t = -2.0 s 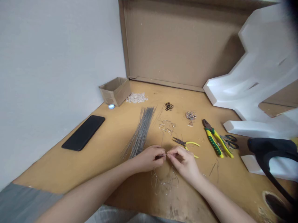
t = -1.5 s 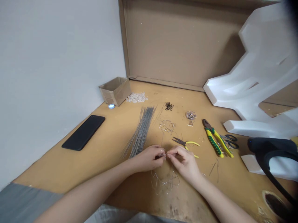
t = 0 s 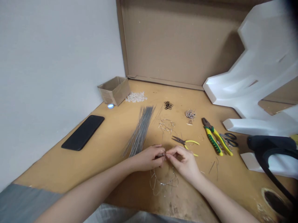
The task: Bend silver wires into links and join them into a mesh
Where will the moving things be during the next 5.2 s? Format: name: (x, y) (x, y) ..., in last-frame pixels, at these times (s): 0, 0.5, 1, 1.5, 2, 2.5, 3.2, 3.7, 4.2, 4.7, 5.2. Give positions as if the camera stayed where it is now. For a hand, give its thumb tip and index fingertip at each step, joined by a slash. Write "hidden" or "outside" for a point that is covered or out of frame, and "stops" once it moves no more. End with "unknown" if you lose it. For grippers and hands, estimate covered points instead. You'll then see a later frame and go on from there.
silver wire mesh ring: (164, 177) (163, 175) (164, 175) (163, 174) (161, 175) (161, 174) (160, 172) (160, 172) (160, 172) (161, 175) (164, 174)

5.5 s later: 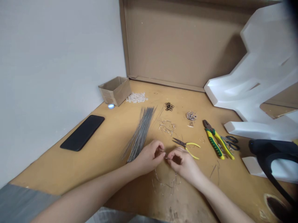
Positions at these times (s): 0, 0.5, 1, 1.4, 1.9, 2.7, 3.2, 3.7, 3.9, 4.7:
silver wire mesh ring: (166, 176) (165, 174) (166, 172) stops
left hand: (163, 153)/(163, 151) (163, 153)/(163, 158) (162, 151)/(161, 157) (163, 150)/(161, 157) (162, 150)/(161, 157) (162, 153)/(162, 158) (162, 150)/(161, 157) (162, 149)/(162, 154) stops
right hand: (170, 159)/(169, 161) (168, 158)/(167, 159) (167, 157)/(166, 158) stops

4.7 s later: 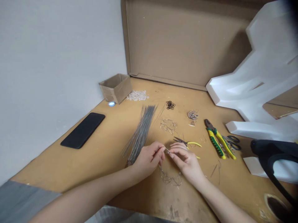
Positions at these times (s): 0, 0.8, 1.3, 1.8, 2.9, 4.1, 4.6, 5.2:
silver wire mesh ring: (170, 170) (170, 170) (167, 171) (167, 171) (167, 173) (166, 177) stops
left hand: (164, 150)/(164, 154) (165, 153)/(166, 156) (162, 144)/(164, 149) (164, 150)/(161, 152) (161, 150)/(160, 153) (162, 152)/(161, 155) (163, 152)/(163, 155) (164, 156)/(164, 159)
right hand: (171, 154)/(169, 155) (170, 153)/(169, 154) (167, 159)/(165, 151) (169, 160)/(168, 155) (172, 152)/(170, 152) (166, 160)/(166, 159) stops

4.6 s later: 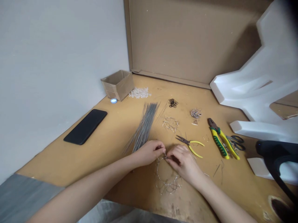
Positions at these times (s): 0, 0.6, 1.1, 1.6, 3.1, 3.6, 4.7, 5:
silver wire mesh ring: (168, 175) (168, 177) (172, 170) (179, 167) (178, 175) (178, 176) (178, 177) (176, 179)
left hand: (165, 151)/(165, 154) (166, 154)/(166, 158) (167, 151)/(167, 154) (169, 154)/(170, 157) (170, 157)/(171, 161) (171, 161)/(170, 162) (170, 157)/(170, 161) (170, 160)/(168, 162)
right hand: (168, 159)/(167, 159) (168, 160)/(169, 160) (171, 157)/(173, 146) (172, 157)/(174, 158) (174, 162)/(174, 162) (173, 163)/(172, 164) stops

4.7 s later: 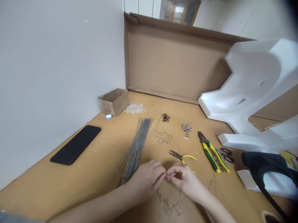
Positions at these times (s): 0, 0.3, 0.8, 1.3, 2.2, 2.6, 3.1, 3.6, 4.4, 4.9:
silver wire mesh ring: (170, 195) (169, 198) (169, 196) (169, 194) (166, 187) (164, 183) (164, 181) (164, 183) (164, 185) (165, 187)
left hand: (162, 174)/(163, 177) (163, 177)/(161, 180) (160, 176)/(161, 179) (159, 175)/(161, 178) (160, 170)/(161, 168) (158, 158)/(156, 164) (156, 158)/(156, 158) (156, 160)/(156, 162) (157, 165)/(157, 168) (155, 159)/(156, 162)
right hand: (168, 177)/(166, 180) (168, 179)/(165, 182) (167, 177)/(164, 179) (167, 175)/(165, 178) (167, 176)/(163, 167) (169, 167)/(167, 160) (179, 170)/(178, 173) (168, 169)/(163, 164) (168, 168)/(165, 169) (166, 173)/(164, 171)

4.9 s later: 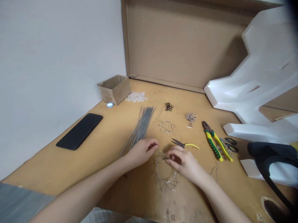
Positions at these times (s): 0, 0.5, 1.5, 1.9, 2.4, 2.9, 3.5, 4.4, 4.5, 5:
left hand: (158, 146)/(159, 149) (161, 147)/(156, 152) (160, 150)/(157, 157) (159, 155)/(158, 155) (163, 153)/(160, 157) (162, 154)/(160, 158) (160, 153)/(161, 157) (159, 155)/(160, 156) (163, 159)/(159, 158) (163, 158)/(159, 161)
right hand: (168, 160)/(166, 158) (185, 171)/(185, 174) (185, 164)/(182, 159) (171, 157)/(166, 155) (173, 156)/(169, 156) (174, 159)/(173, 160) (173, 159)/(171, 161) (175, 158)/(172, 155) (175, 159)/(171, 157) (174, 160)/(171, 159)

